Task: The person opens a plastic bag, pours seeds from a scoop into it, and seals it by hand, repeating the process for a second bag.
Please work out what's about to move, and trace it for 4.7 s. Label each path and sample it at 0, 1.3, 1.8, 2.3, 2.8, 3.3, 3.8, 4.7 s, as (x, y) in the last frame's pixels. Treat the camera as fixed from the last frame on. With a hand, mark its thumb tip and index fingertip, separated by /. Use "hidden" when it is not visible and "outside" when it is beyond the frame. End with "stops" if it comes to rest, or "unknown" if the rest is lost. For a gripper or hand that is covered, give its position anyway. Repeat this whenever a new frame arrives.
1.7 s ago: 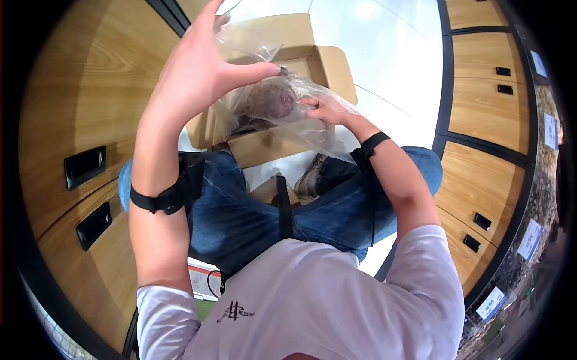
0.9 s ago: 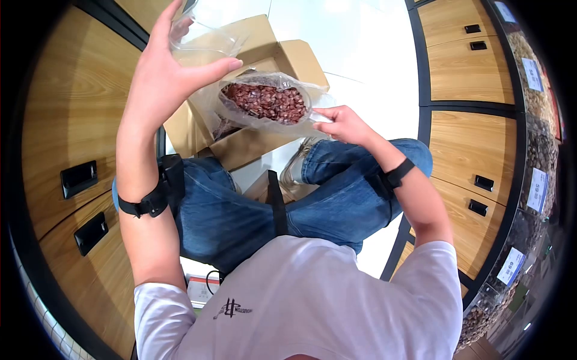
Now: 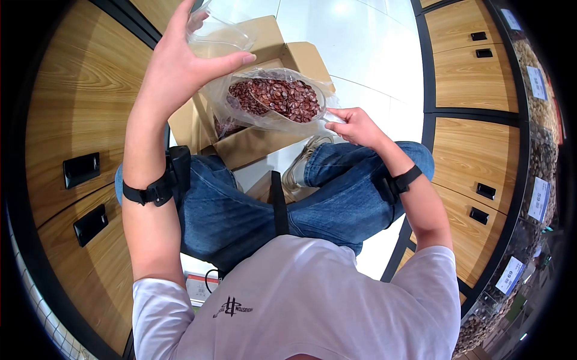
clear plastic scoop: (287, 100) (293, 103) (281, 103) (284, 105) (328, 96) (328, 80) (323, 71) (309, 50)
clear zip pouch: (221, 34) (232, 31) (232, 31) (229, 30) (239, 59) (245, 74) (267, 76) (258, 77)
left hand: (249, 59)/outside (256, 56)/outside (258, 57)/outside (255, 55)/outside (251, 88)/outside (249, 105)/(250, 19) (273, 100)/(279, 15) (265, 91)/(260, 22)
right hand: (328, 124)/(323, 109) (339, 130)/(331, 115) (329, 133)/(322, 116) (330, 135)/(322, 117) (382, 137)/(371, 116) (395, 121)/(380, 100) (399, 99)/(383, 81) (405, 65)/(383, 52)

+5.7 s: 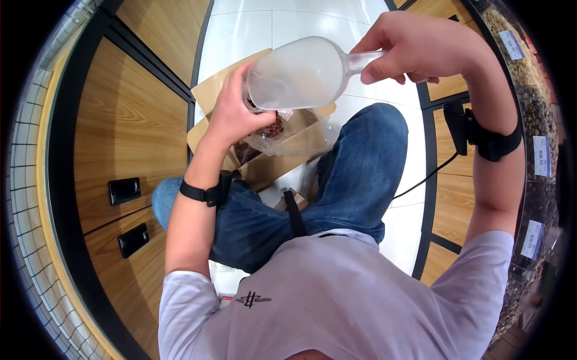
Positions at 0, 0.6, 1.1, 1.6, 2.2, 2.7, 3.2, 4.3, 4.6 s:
clear plastic scoop: (299, 74) (341, 84) (305, 116) (267, 116) (259, 131) (258, 134) (257, 122) (301, 125) (310, 128)
clear zip pouch: (263, 108) (223, 85) (187, 85) (170, 103) (164, 104) (171, 96) (195, 76) (227, 81) (228, 77)
left hand: (270, 107)/(254, 61) (229, 79)/(203, 47) (182, 73)/(159, 53) (176, 96)/(143, 75) (166, 101)/(138, 80) (177, 93)/(150, 69) (200, 70)/(175, 43) (229, 71)/(201, 39) (225, 70)/(195, 37)
right hand: (365, 74)/(359, 57) (412, 100)/(399, 94) (336, 124)/(340, 116) (289, 125)/(289, 122) (278, 133)/(279, 124) (274, 135)/(272, 132) (283, 129)/(277, 127) (339, 146)/(332, 135) (353, 152)/(342, 141)

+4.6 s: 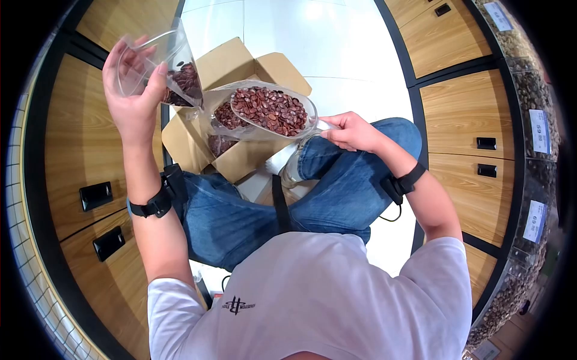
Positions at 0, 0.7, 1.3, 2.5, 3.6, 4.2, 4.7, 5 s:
clear plastic scoop: (274, 111) (299, 82) (297, 67) (296, 51) outside outside outside outside
clear zip pouch: (165, 67) (184, 71) (230, 81) (245, 86) (220, 65) (219, 64) (201, 43) (188, 43)
left hand: (159, 61)/(130, 35) (195, 77)/(169, 30) (241, 98)/(232, 46) (256, 95)/(250, 49) (230, 65)/(209, 31) (235, 76)/(211, 32) (158, 89)/(201, 38) (182, 65)/(224, 51)
right hand: (324, 132)/(312, 121) (361, 113)/(343, 95) (379, 77)/(356, 65) (372, 43)/(368, 54) (374, 30)/(380, 41) (237, 43)/(244, 32) (221, 4)/outside outside

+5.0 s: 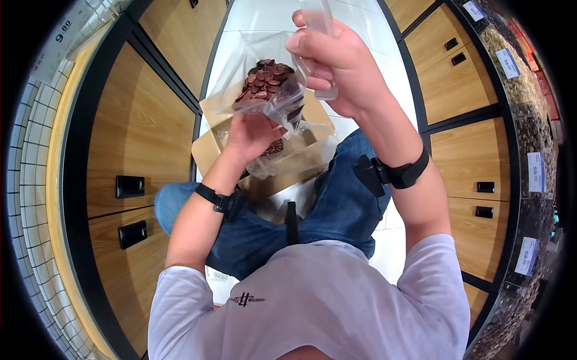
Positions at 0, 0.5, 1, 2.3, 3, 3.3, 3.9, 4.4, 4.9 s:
clear plastic scoop: (317, 13) outside (313, 108) (264, 147) (254, 142) (256, 135) (294, 139) (309, 150) (349, 94)
clear zip pouch: (261, 81) (272, 90) (184, 90) (190, 96) (198, 81) (203, 71) (214, 69) (203, 91) (233, 107)
left hand: (242, 93)/(278, 89) (226, 108)/(263, 89) (172, 132)/(208, 105) (174, 135)/(187, 117) (195, 115)/(207, 101) (196, 106)/(211, 93) (204, 105)/(221, 91) (184, 126)/(211, 109) (193, 125)/(220, 107)
right hand: (292, 40)/(290, 24) (328, 41)/(328, 34) (363, 114)/(372, 129) (269, 146)/(277, 144) (266, 143)/(275, 151) (275, 142)/(283, 151) (324, 157)/(321, 163) (346, 168)/(343, 175) (410, 128)/(395, 129)

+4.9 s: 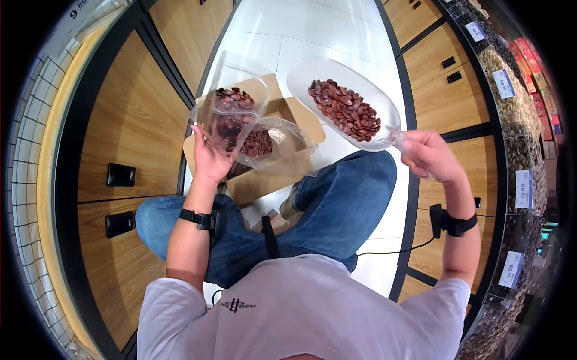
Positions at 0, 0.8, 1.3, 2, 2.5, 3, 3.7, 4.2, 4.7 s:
clear plastic scoop: (345, 103) (341, 74) (320, 32) (292, 146) (255, 145) (254, 146) (258, 135) (304, 120) (355, 83)
clear zip pouch: (231, 106) (253, 113) (248, 96) (219, 82) (206, 83) (206, 81) (209, 75) (216, 72) (240, 89)
left hand: (190, 119)/(218, 105) (213, 113)/(247, 103) (204, 109)/(234, 96) (186, 105)/(212, 90) (173, 115)/(191, 99) (173, 110)/(195, 95) (181, 98)/(195, 92) (185, 97)/(204, 87) (201, 102)/(225, 94)
right hand: (401, 139)/(386, 140) (422, 87)/(424, 95) (412, 44)/(405, 43) (325, 143)/(343, 153) (266, 152)/(272, 150) (257, 160)/(262, 156) (286, 141)/(281, 146) (346, 140)/(335, 138) (422, 110)/(403, 107)

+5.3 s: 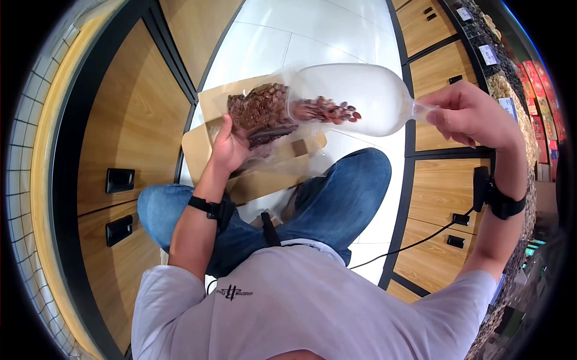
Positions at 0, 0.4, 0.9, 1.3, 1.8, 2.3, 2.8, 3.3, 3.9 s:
clear plastic scoop: (350, 99) (348, 64) (335, 126) (266, 146) hidden hidden hidden hidden hidden
clear zip pouch: (264, 112) (252, 97) (214, 86) (209, 85) (194, 83) (185, 102) (195, 107) (200, 106) (203, 105)
left hand: (223, 109)/(255, 101) (207, 105)/(236, 91) (187, 111)/(211, 100) (197, 112)/(220, 96) (194, 108)/(211, 93) (191, 119)/(203, 105) (198, 119)/(209, 106) (198, 115)/(209, 104) (203, 114)/(213, 104)
right hand: (429, 115)/(416, 108) (433, 89)/(418, 79) (397, 136)/(383, 136) (285, 156)/(292, 155) (296, 128)/(291, 134) (278, 122)/(279, 121) (276, 118)/(277, 116) (278, 116)/(279, 116) (278, 114)/(281, 114)

